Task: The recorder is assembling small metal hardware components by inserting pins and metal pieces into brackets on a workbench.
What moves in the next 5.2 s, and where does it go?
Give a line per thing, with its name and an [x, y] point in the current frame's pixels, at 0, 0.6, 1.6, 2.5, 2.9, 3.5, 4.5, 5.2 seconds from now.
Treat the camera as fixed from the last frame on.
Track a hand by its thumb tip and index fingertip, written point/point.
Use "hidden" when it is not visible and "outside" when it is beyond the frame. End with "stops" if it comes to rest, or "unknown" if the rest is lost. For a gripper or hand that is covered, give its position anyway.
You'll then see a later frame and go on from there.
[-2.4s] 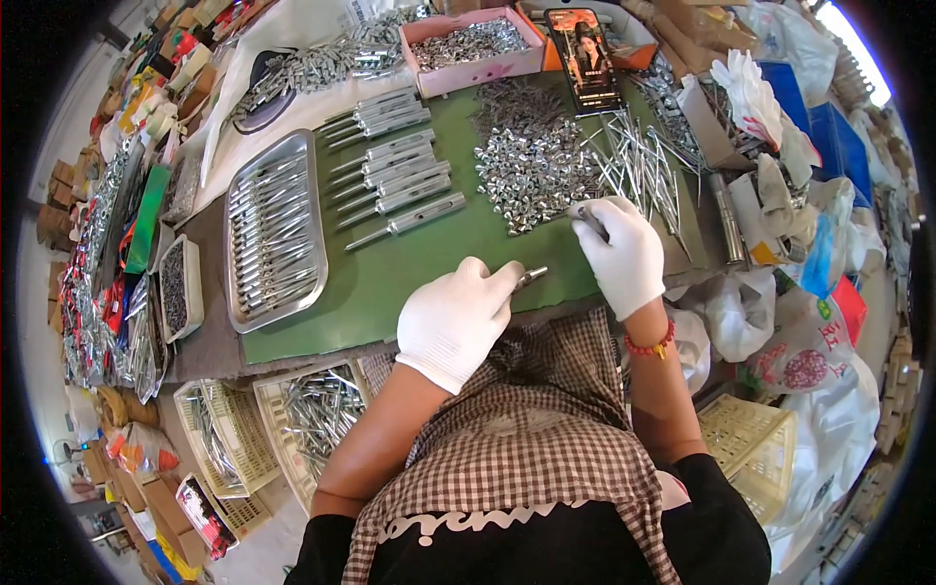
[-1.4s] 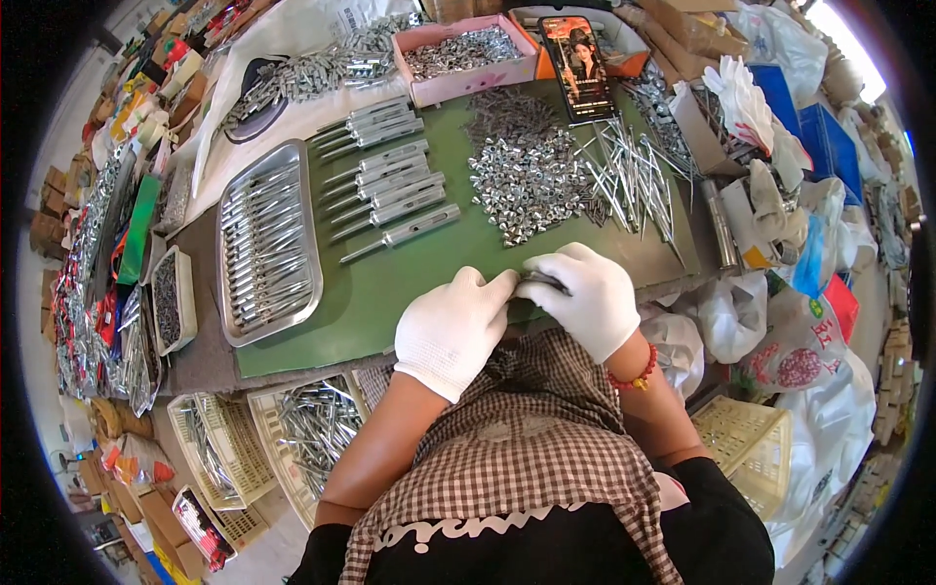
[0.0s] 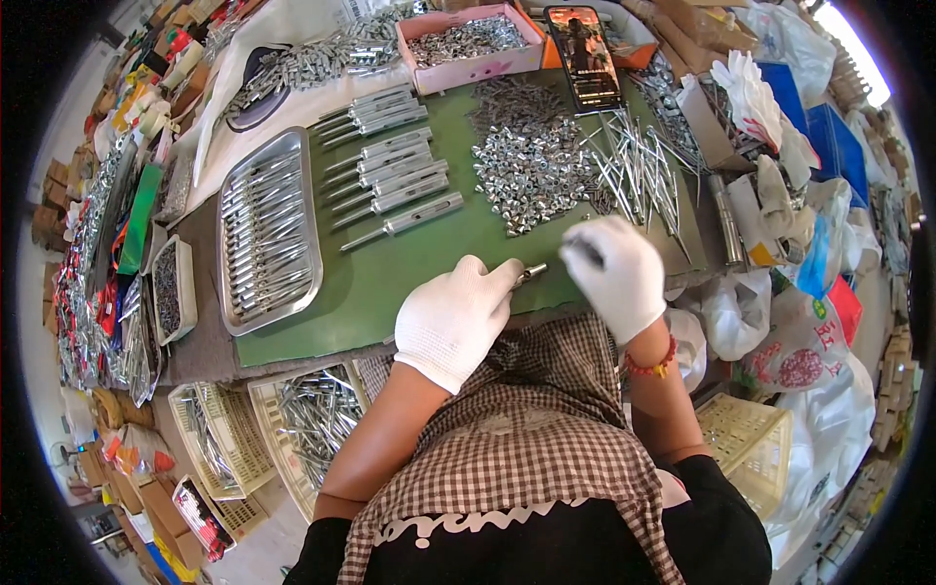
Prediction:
silver metal bolt bracket with rod: [529, 272] [526, 273] [530, 269] [490, 289] [472, 298] hidden hidden hidden
silver metal bolt bracket with rod: [411, 219] [411, 219] [411, 219] [411, 219] [411, 219] [411, 219] [510, 282] [526, 281]
small dark metal hand tool: [588, 252] [561, 275] [555, 266] [564, 245] [591, 236] [558, 229] [569, 251] [579, 217]
left hand: [499, 293]/[507, 272] [500, 292]/[511, 272] [509, 299]/[517, 270] [502, 296]/[499, 283] [461, 321]/[449, 309] [422, 236]/[422, 211] [497, 304]/[503, 264] [498, 293]/[509, 275]
right hand: [570, 250]/[572, 237] [545, 277]/[545, 267] [543, 269]/[552, 265] [572, 208]/[538, 254] [613, 204]/[575, 247] [547, 231]/[525, 236] [555, 256]/[539, 263] [571, 218]/[575, 208]

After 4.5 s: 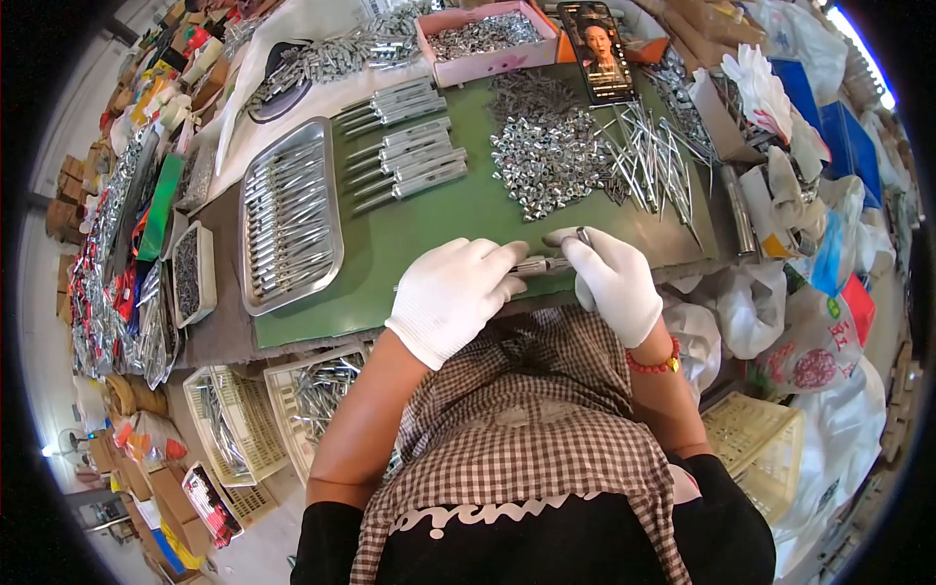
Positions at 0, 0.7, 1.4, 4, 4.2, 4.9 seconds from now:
silver metal bolt bracket with rod: [526, 266] [542, 265] [540, 264] [539, 261] [443, 295] hidden
small dark metal hand tool: [584, 237] [594, 205] [580, 244] [575, 231] [602, 229] [561, 210]
left hand: [514, 287]/[520, 248] [515, 277]/[526, 260] [517, 276]/[524, 260] [522, 281]/[519, 273] [536, 271]/[530, 268] [419, 230]/[419, 208]
right hand: [570, 242]/[555, 249] [586, 206]/[590, 197] [560, 245]/[565, 236] [582, 207]/[555, 244] [622, 196]/[590, 239] [548, 216]/[533, 212]

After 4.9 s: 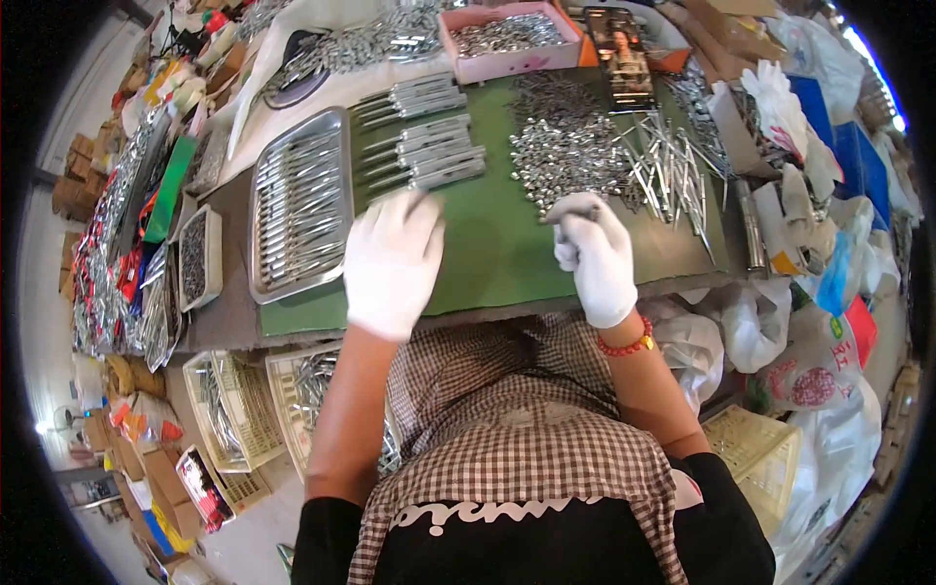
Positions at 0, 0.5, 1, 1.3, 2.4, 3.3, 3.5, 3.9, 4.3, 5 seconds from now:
silver metal bolt bracket with rod: [442, 177] [503, 208] [545, 264] [552, 266] stops
small dark metal hand tool: [579, 215] [595, 227] [582, 243] [591, 244] [576, 265] [625, 197] [621, 203] [615, 223] [577, 269] [583, 263]
left hand: [436, 226]/[437, 204] [489, 228]/[493, 207] [531, 283]/[536, 244] [526, 275]/[541, 253] [526, 278]/[539, 257] [528, 281]/[541, 264] [528, 281]/[540, 266] [528, 282]/[540, 262] stops
right hand: [566, 220]/[552, 215] [581, 234]/[560, 225] [567, 248]/[566, 269] [577, 248]/[580, 267] [566, 266]/[566, 254] [613, 192]/[621, 189] [609, 205]/[619, 202] [600, 227]/[606, 220] [566, 267]/[570, 261] [572, 262]/[578, 250]

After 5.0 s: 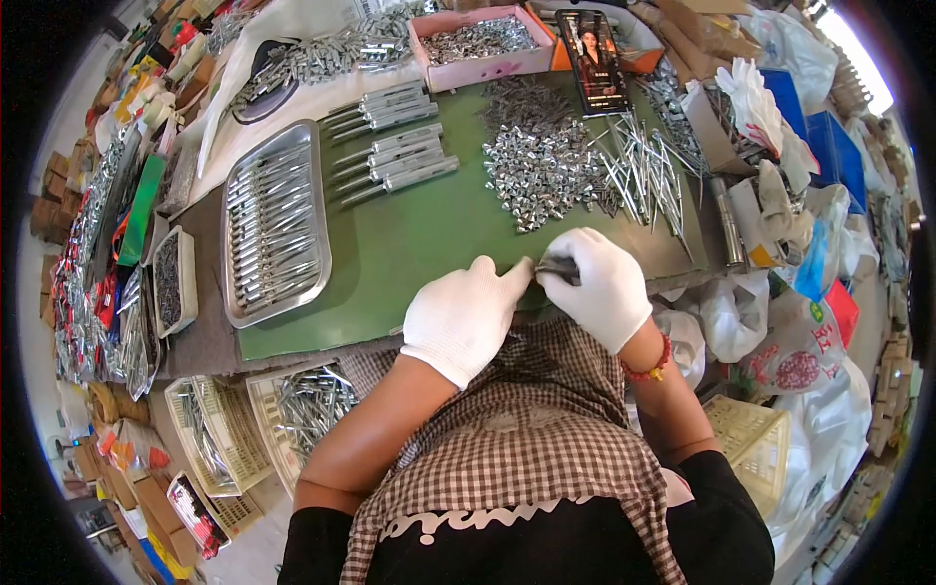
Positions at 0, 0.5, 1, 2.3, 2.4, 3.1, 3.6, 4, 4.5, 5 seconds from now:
silver metal bolt bracket with rod: [532, 272] [534, 268] [535, 264] [526, 275] [526, 275] [525, 270] [534, 278] [553, 272] stops
small dark metal hand tool: [560, 268] [582, 236] [595, 225] [560, 272] [556, 273] [554, 265] [588, 251] [585, 262] [603, 257] [595, 268]
left hand: [501, 294]/[516, 264] [512, 292]/[518, 273] [518, 281]/[510, 274] [509, 289]/[513, 273] [509, 290]/[513, 274] [502, 292]/[505, 273] [508, 294]/[515, 277] [523, 287]/[531, 272] stops
right hand: [549, 268]/[555, 255] [601, 205]/[565, 243] [619, 195]/[580, 227] [546, 276]/[545, 262] [540, 276]/[542, 267] [552, 266]/[541, 255] [580, 252]/[578, 235] [580, 264]/[578, 253] [595, 259]/[589, 239] [579, 264]/[578, 255]

